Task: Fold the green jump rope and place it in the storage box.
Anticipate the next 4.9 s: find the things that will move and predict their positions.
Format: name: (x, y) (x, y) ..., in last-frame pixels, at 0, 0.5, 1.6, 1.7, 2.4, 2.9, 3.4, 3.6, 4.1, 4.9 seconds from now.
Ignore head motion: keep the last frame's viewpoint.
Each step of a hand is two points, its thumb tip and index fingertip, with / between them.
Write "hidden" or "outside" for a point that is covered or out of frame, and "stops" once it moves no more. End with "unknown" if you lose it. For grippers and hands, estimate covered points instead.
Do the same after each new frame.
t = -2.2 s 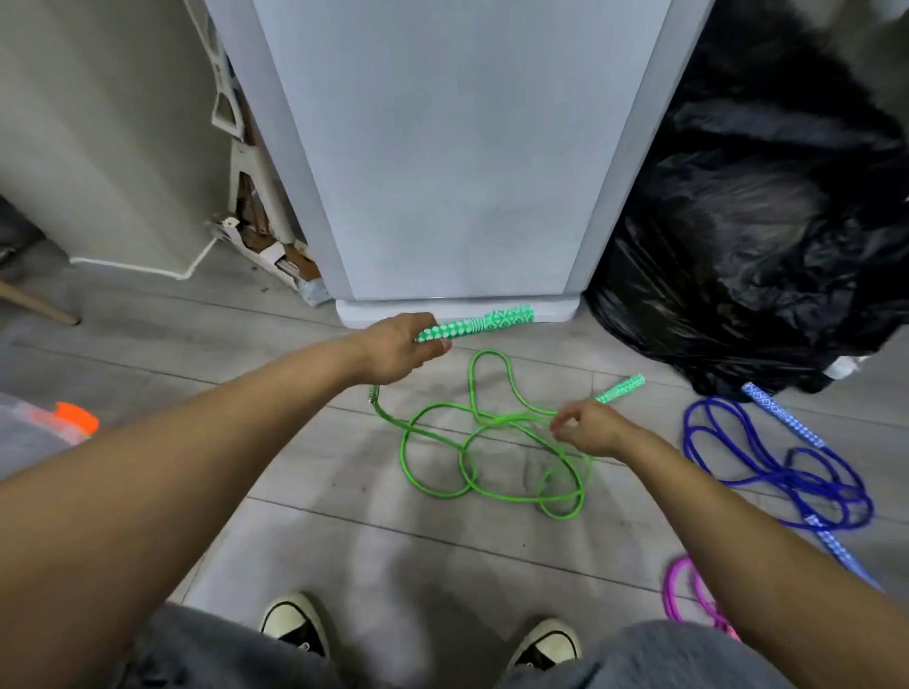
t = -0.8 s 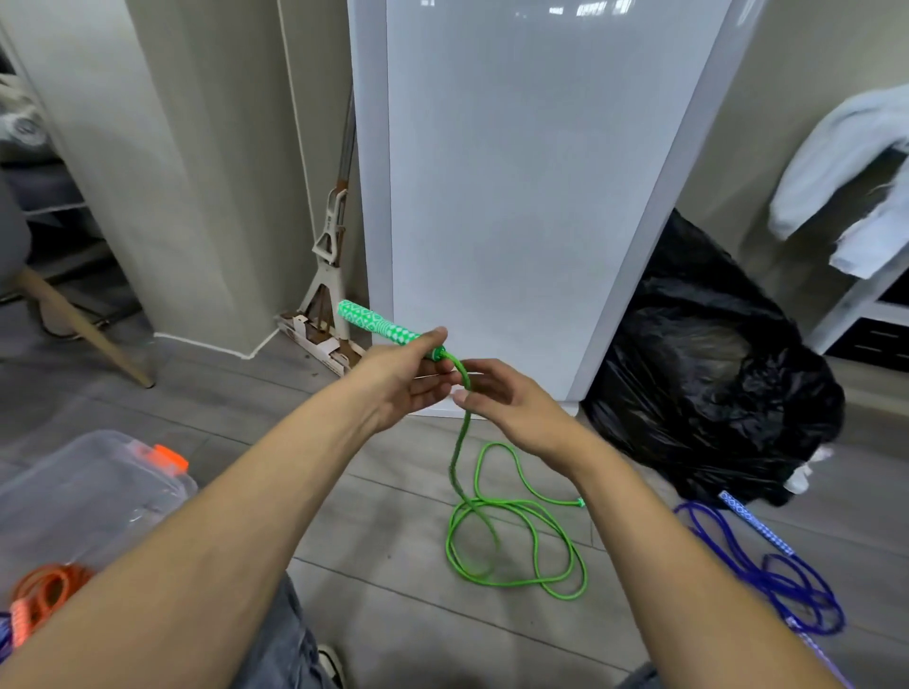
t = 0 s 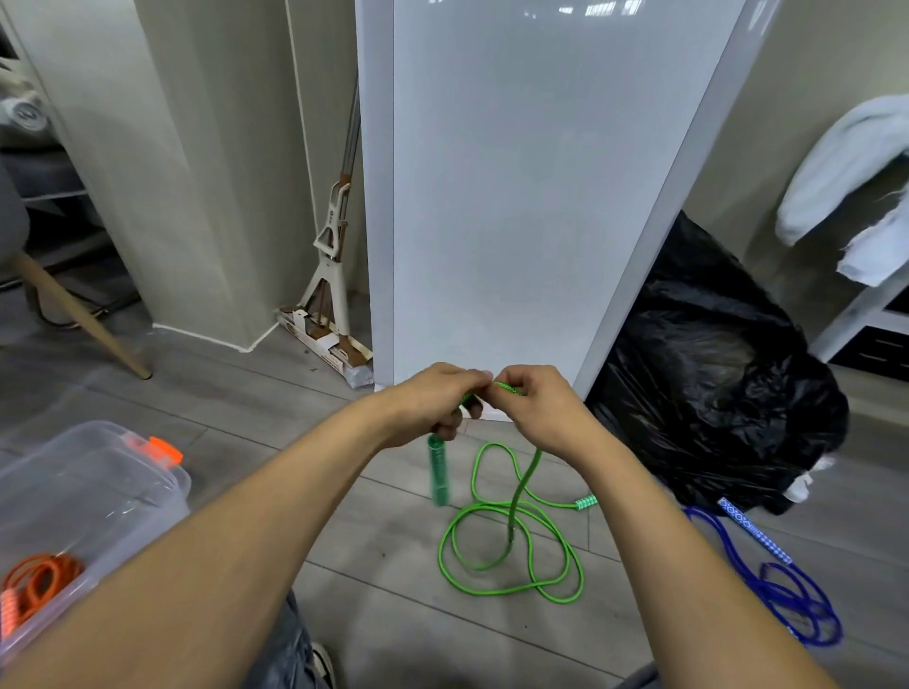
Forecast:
green jump rope: (514, 504) (523, 506) (501, 497) (525, 497) (520, 484) (523, 488) (525, 486) (504, 503) (439, 391) (429, 375)
left hand: (486, 378)/(494, 406) (385, 337)/(399, 354) (382, 326)/(390, 318) (350, 322)/(357, 315) (465, 354)/(473, 356) (478, 369)/(485, 384) (447, 368)/(447, 378) (368, 327)/(381, 332) (425, 335)/(435, 340) (411, 336)/(417, 333)
right hand: (480, 384)/(497, 411) (539, 366)/(527, 390) (448, 393)/(442, 413) (466, 409)/(463, 434) (492, 358)/(488, 378) (494, 351)/(495, 369) (486, 367)/(493, 381) (503, 380)/(500, 404) (500, 358)/(488, 343) (454, 374)/(445, 376)

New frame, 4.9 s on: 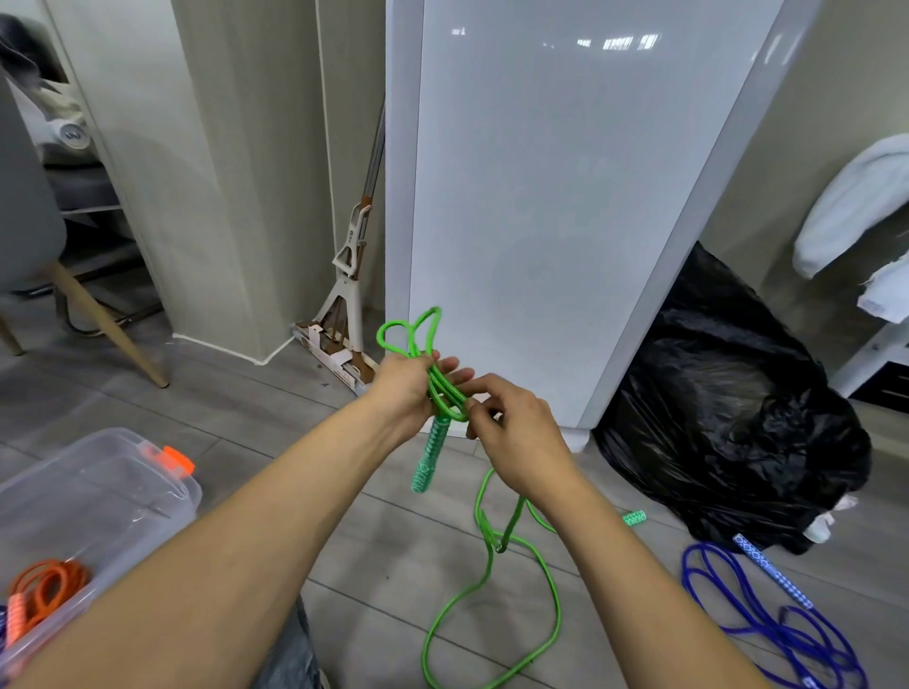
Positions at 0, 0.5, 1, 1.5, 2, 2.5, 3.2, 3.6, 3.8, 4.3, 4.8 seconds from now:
green jump rope: (443, 398) (393, 397) (477, 415) (476, 395) (407, 346) (447, 389) (435, 379) (362, 344) (371, 325) (477, 379) (445, 371)
left hand: (426, 358)/(433, 355) (344, 314)/(352, 330) (477, 365)/(473, 377) (491, 389)/(486, 411) (395, 336)/(405, 348) (449, 357)/(453, 360) (434, 339)/(438, 345) (367, 323)/(368, 328) (387, 331)/(386, 335) (489, 381)/(497, 389) (454, 367)/(459, 371)
right hand: (469, 399)/(459, 400) (511, 432)/(529, 465) (517, 379)/(508, 399) (511, 373)/(526, 403) (523, 411)/(516, 433) (513, 381)/(500, 364) (463, 398)/(467, 419) (495, 436)/(509, 468) (516, 421)/(518, 441) (514, 378)/(513, 394) (499, 381)/(506, 413)

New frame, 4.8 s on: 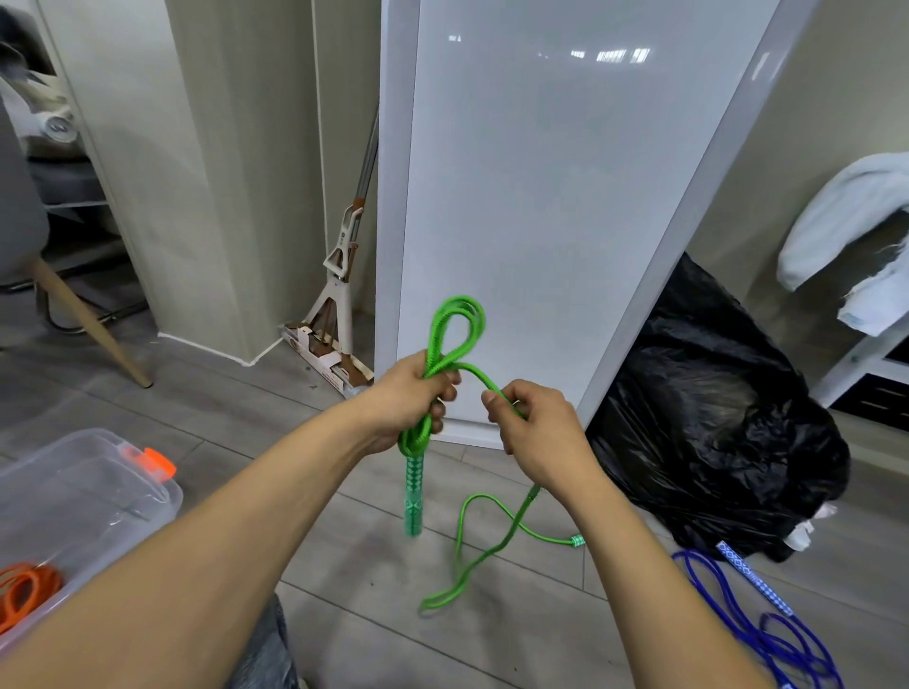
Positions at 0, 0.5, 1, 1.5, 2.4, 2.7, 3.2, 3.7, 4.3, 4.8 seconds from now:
green jump rope: (433, 376) (356, 350) (442, 393) (425, 378) (411, 355) (468, 391) (445, 377) (400, 340) (431, 361) (399, 362)
left hand: (443, 372)/(448, 376) (368, 352)/(370, 349) (450, 378)/(463, 375) (437, 360)/(439, 363) (430, 351)/(430, 355) (483, 393)/(488, 397) (462, 374)/(464, 375) (423, 332)/(421, 334) (451, 355)/(450, 363) (412, 352)/(417, 357)
right hand: (487, 388)/(494, 420) (532, 398)/(505, 393) (471, 401)/(465, 396) (457, 400)/(469, 415) (503, 410)/(503, 438) (507, 391)/(503, 418) (489, 400)/(495, 436) (505, 465)/(510, 487) (497, 390)/(488, 418) (535, 388)/(508, 385)

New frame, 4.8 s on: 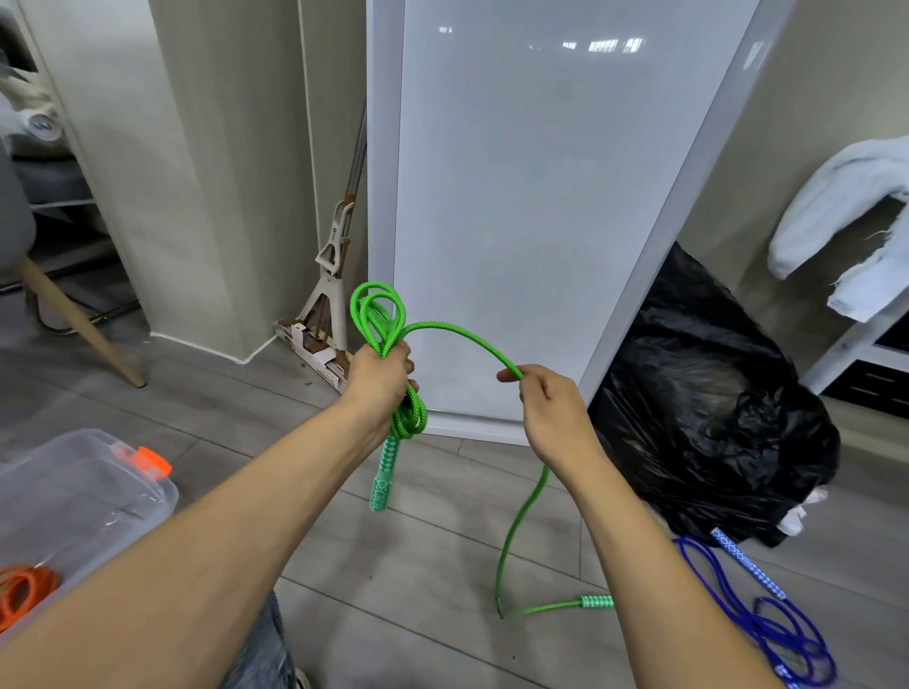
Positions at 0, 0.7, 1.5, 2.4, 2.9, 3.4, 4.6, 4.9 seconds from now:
green jump rope: (391, 355) (439, 388) (439, 376) (475, 395) (469, 405) (405, 351) (420, 363) (430, 376)
left hand: (404, 345)/(408, 350) (454, 375)/(460, 380) (449, 364)/(448, 365) (495, 399)/(498, 399) (494, 410)/(492, 412) (414, 338)/(416, 346) (436, 346)/(434, 355) (434, 358)/(443, 368)
right hand: (526, 379)/(499, 376) (477, 395)/(457, 383) (493, 440)/(490, 448) (515, 394)/(505, 412) (504, 390)/(511, 417) (515, 402)/(514, 432) (477, 411)/(474, 427) (483, 417)/(483, 431)

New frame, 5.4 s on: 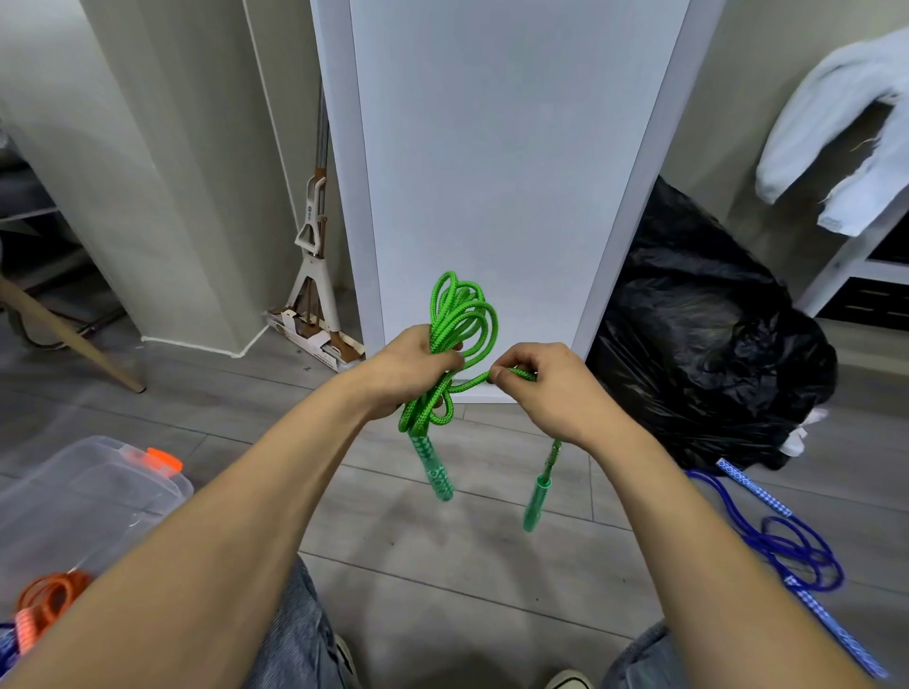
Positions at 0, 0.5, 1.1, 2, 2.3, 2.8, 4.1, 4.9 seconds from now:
green jump rope: (446, 355) (436, 361) (480, 413) (441, 322) (484, 410) (445, 321) (472, 319) (454, 321)
left hand: (461, 355)/(453, 356) (448, 371)/(448, 365) (449, 405)/(473, 401) (428, 326)/(426, 312) (469, 406)/(486, 393) (444, 323)/(454, 314) (480, 335)/(492, 318) (462, 326)/(479, 315)
right hand: (493, 366)/(491, 376) (491, 375)/(491, 384) (499, 355)/(510, 350) (486, 370)/(472, 389) (514, 350)/(517, 364) (517, 366)/(506, 391) (520, 292)/(543, 291) (506, 301)/(523, 302)

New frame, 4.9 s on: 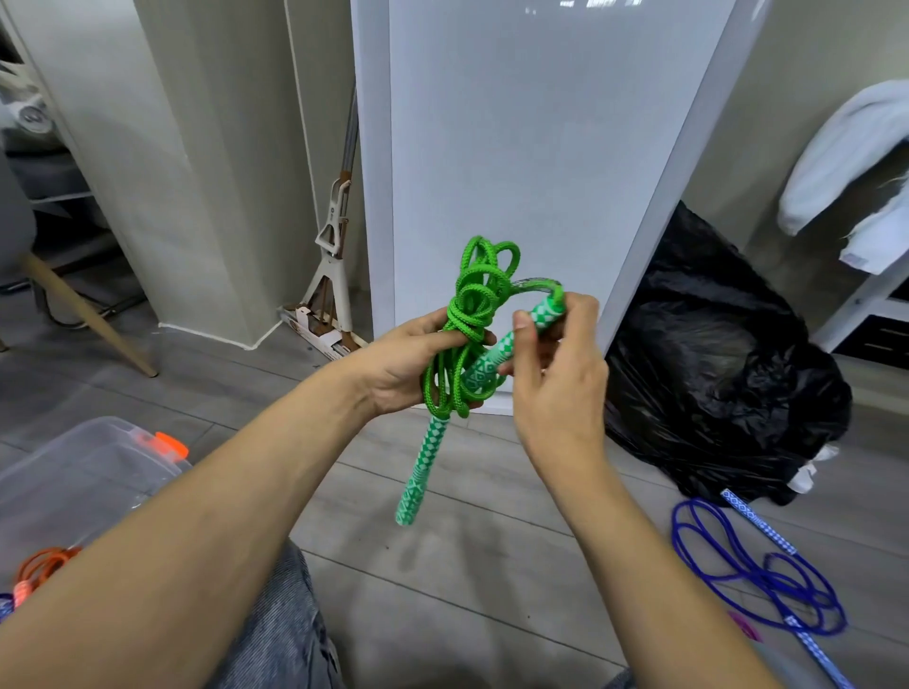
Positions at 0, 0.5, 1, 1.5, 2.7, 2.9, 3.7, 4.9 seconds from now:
green jump rope: (469, 330) (472, 345) (479, 341) (460, 335) (379, 329) (352, 347) (445, 372) (187, 454)
left hand: (476, 335)/(494, 325) (477, 349)/(494, 335) (477, 342)/(496, 331) (453, 325)/(458, 317) (388, 315)/(370, 316) (346, 337)/(329, 337) (451, 389)/(445, 331) (153, 485)/(156, 446)
right hand: (522, 314)/(538, 316) (566, 319)/(562, 343) (568, 331)/(557, 346) (473, 359)/(482, 365) (419, 413)/(439, 423) (438, 439)/(454, 434) (530, 433)/(520, 405) (204, 482)/(179, 434)

